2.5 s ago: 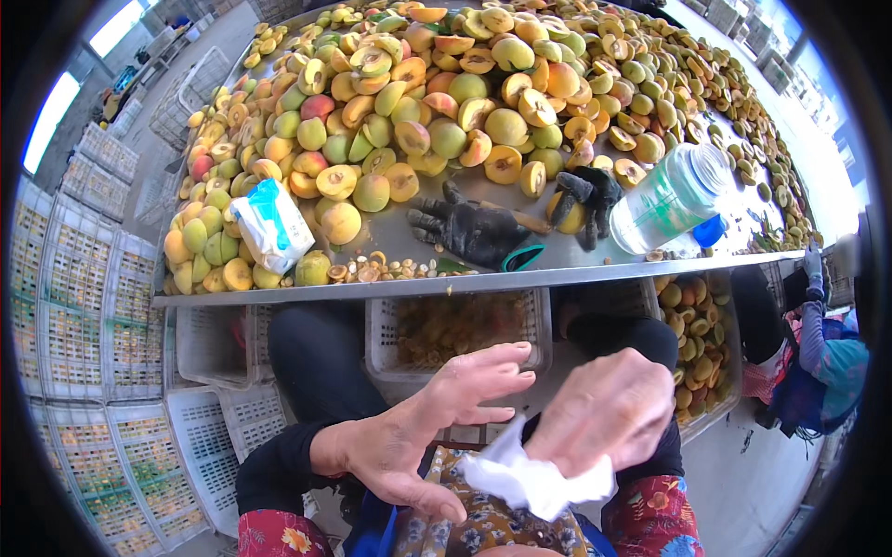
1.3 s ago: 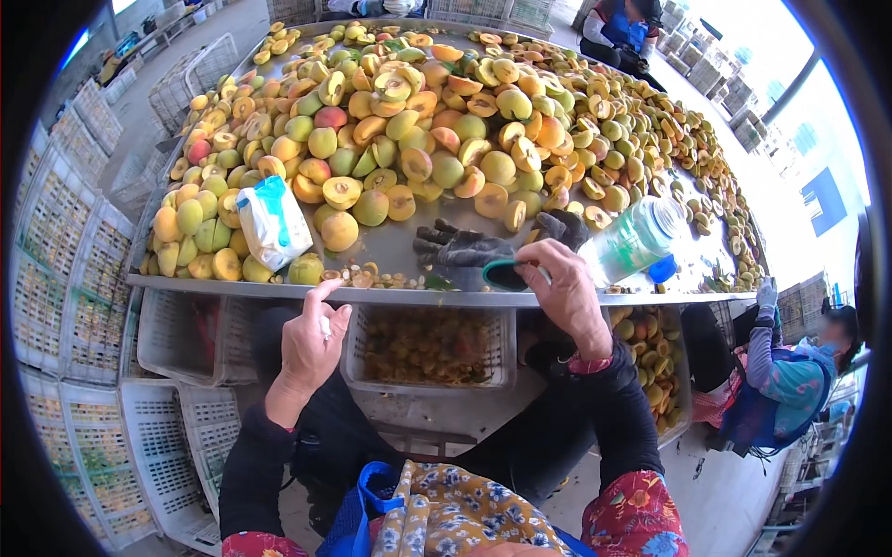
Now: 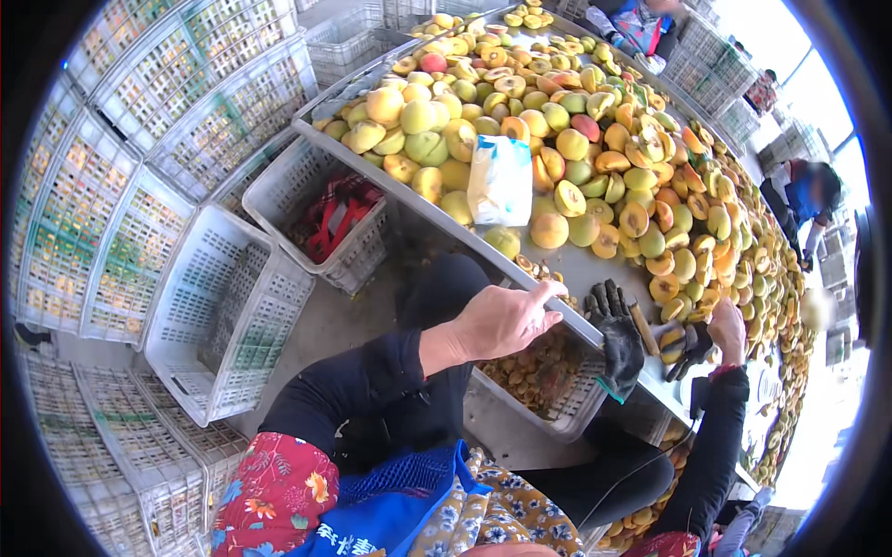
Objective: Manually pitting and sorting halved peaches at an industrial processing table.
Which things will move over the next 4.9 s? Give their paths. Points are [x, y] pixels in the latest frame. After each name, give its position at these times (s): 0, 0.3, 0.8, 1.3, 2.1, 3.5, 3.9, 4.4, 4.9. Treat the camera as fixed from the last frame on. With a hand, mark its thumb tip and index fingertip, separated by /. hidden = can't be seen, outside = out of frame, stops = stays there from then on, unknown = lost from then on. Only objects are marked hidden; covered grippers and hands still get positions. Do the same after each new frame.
crumpled white tissue: hidden hidden hidden [346, 370] [331, 208] hidden hidden hidden hidden
black and grey work glove: [686, 345] [691, 238] [357, 258] [409, 274] hidden hidden hidden hidden hidden
left hand: [553, 318]/[558, 288] [557, 319]/[558, 292] [475, 421]/[489, 404] [363, 355]/[357, 339] [323, 223]/[328, 215] [376, 236]/[384, 232] [382, 223]/[389, 215] [380, 219]/[384, 214] [378, 237]/[380, 233]
right hand: [715, 312]/[715, 306] [720, 233]/[724, 228] [418, 227]/[418, 223] [433, 252]/[429, 256] [399, 269]/[404, 271] [425, 303]/[411, 289] [422, 309]/[411, 290] [422, 307]/[412, 291] [414, 311]/[408, 293]

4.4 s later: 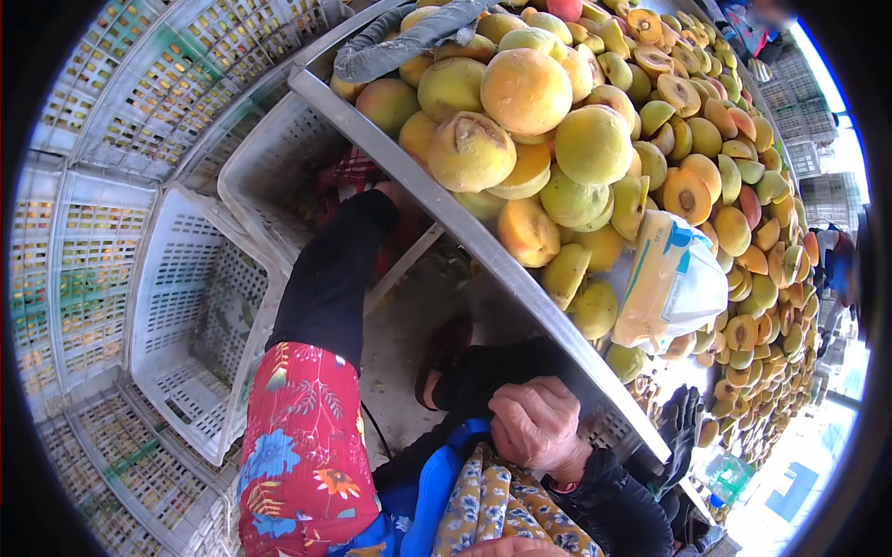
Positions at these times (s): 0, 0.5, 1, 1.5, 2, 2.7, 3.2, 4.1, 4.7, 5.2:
crumpled white tissue: hidden hidden hidden [326, 245] [303, 218] [279, 273] hidden hidden hidden hidden
plaid bag with red straps: [348, 178] [338, 191] [351, 180] [335, 195] [341, 238] [325, 265] [269, 247] [275, 262] [296, 253] [288, 240]
orange-red plastic bag: hidden hidden hidden [357, 249] [361, 198] [347, 201] [387, 182] [350, 214] hidden hidden
left hand: [422, 199]/[426, 187] [412, 211]/[414, 203] [364, 220]/[365, 210] [358, 235]/[364, 217] [339, 204]/[371, 186] [343, 261]/[340, 255] [368, 226]/[381, 215] [345, 197]/[355, 197] [384, 202]/[391, 196] [372, 181]/[383, 172]
right hand: [505, 412]/[500, 403] [497, 421]/[496, 410] [494, 419]/[486, 405] [374, 266]/[354, 243] [390, 225]/[381, 176] [391, 189]/[367, 209] [356, 183]/[342, 186] [373, 216]/[335, 179] [399, 214]/[352, 179] [398, 223]/[340, 198]

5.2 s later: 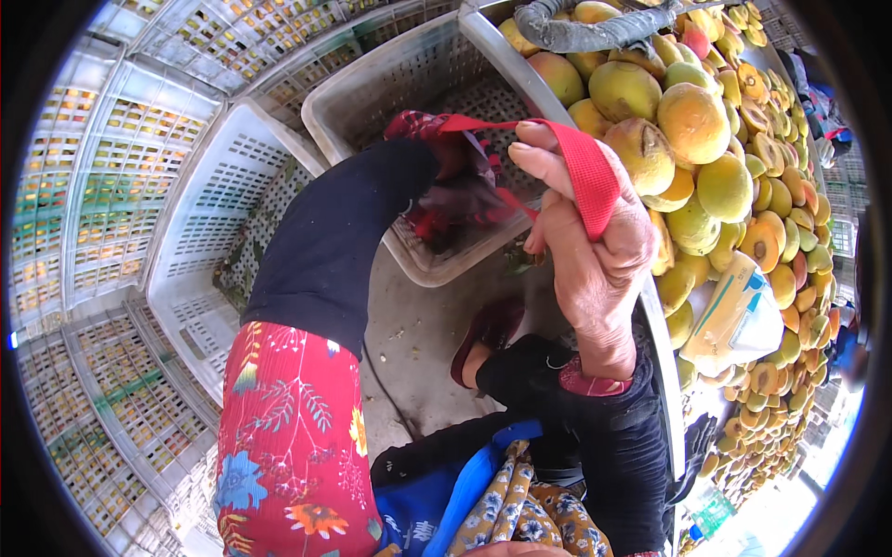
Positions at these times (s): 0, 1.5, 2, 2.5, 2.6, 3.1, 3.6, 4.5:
crumpled white tissue: hidden [302, 225] [335, 199] hidden hidden hidden hidden [320, 216]
plaid bag with red straps: [457, 181] [465, 239] [488, 229] [490, 250] [497, 255] [487, 204] [464, 209] [445, 234]
white knit glove with blue trim: hidden [398, 137] [394, 105] [762, 207] [720, 255] stops
left hand: [454, 144]/[466, 138] [321, 79]/[363, 96] [478, 73]/[401, 24] [774, 336]/[837, 282] [752, 343]/[809, 264] [492, 185]/[506, 173] [465, 178]/[475, 166] [377, 82]/[416, 108]
right hand: [562, 198]/[522, 155] [498, 216]/[529, 119] [540, 191]/[519, 149] [540, 192]/[512, 172] [555, 194]/[526, 177] [547, 203]/[548, 131] [539, 212]/[547, 126] [542, 202]/[562, 115]

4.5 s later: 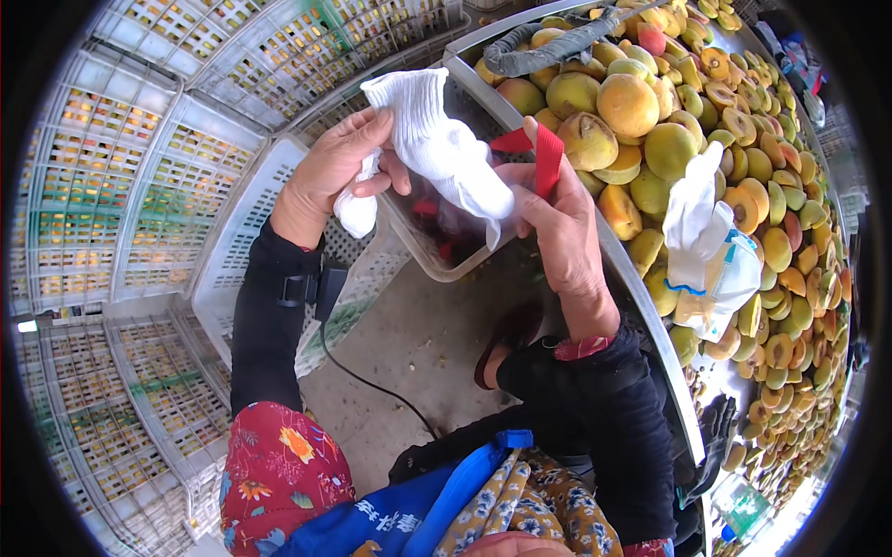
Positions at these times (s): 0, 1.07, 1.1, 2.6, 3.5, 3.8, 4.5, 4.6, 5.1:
crumpled white tissue: [355, 209] [508, 118] [466, 112] [493, 166] [498, 160] [492, 201] [532, 194] [535, 194] [532, 218]
plaid bag with red straps: [449, 223] [486, 196] [481, 205] [477, 231] [485, 196] [478, 202] [486, 196] [490, 197] [483, 206]
white knit glove with blue trim: [443, 146] [605, 78] [558, 40] [743, 280] stops
left hand: [390, 114]/[420, 131] [601, 21]/[580, 30] [547, 3]/[526, 14] [467, 113]/[486, 114] [483, 227]/[488, 213] [452, 200]/[454, 192] [448, 210]/[445, 209] [444, 210]/[440, 210] [425, 236]/[423, 234]
right hand: [519, 190]/[531, 124] [506, 200]/[506, 138] [516, 201]/[519, 134] [492, 188]/[508, 148] [516, 172]/[512, 173] [511, 182]/[509, 181] [532, 195]/[520, 166] [531, 198]/[519, 167] [531, 204]/[521, 181]

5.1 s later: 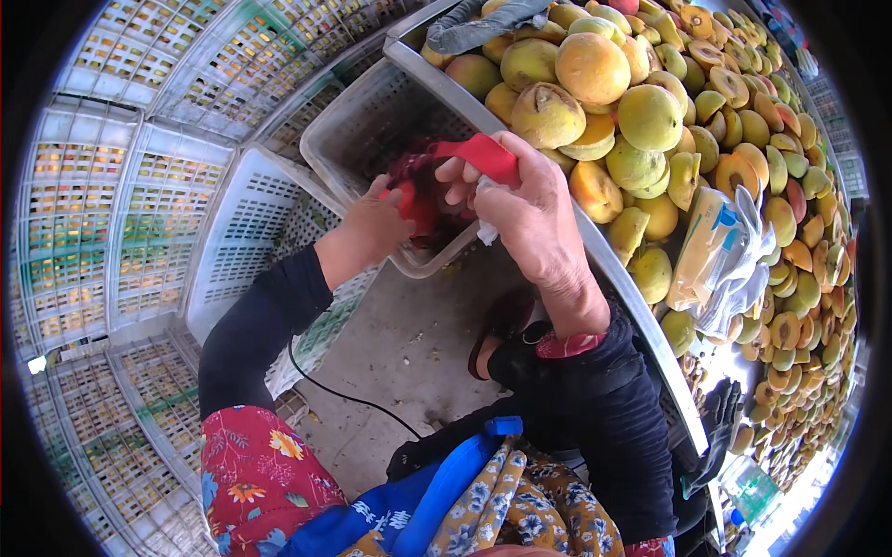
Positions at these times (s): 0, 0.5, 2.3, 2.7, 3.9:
plaid bag with red straps: [432, 202] [432, 215] [430, 203] [435, 176] hidden
orange-red plastic bag: [404, 202] [412, 203] [397, 159] [392, 187] hidden
left hand: [398, 231]/[397, 229] [400, 211]/[408, 191] [364, 181]/[359, 178] unknown
right hand: [485, 194]/[471, 170] [466, 185]/[464, 175] [475, 185]/[480, 179] [446, 206]/[451, 191] [402, 175]/[408, 175]

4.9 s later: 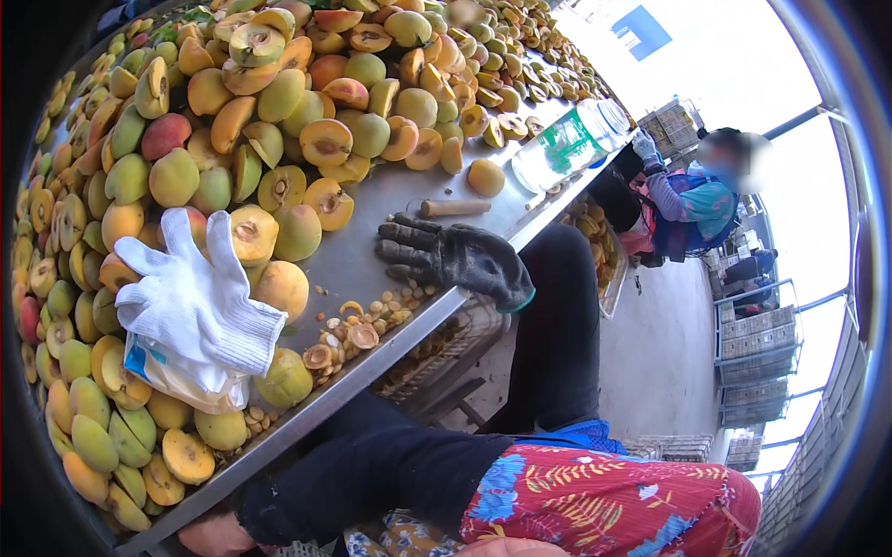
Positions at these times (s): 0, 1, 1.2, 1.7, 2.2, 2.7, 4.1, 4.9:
crumpled white tissue: hidden hidden hidden [662, 400] [635, 173] hidden hidden hidden
orange-red plastic bag: hidden outside [266, 550] [266, 550] [266, 550] [266, 550] hidden hidden
clear water bottle with blue lid: [569, 145] [569, 145] [569, 145] [569, 145] [569, 145] [571, 136] [710, 198] [726, 196]
right hand: [203, 552]/[196, 547] outside [358, 470]/[333, 459] [668, 400]/[634, 365] [654, 171]/[653, 150] [539, 148]/[584, 121] [724, 261]/[706, 184] [730, 252]/[726, 186]

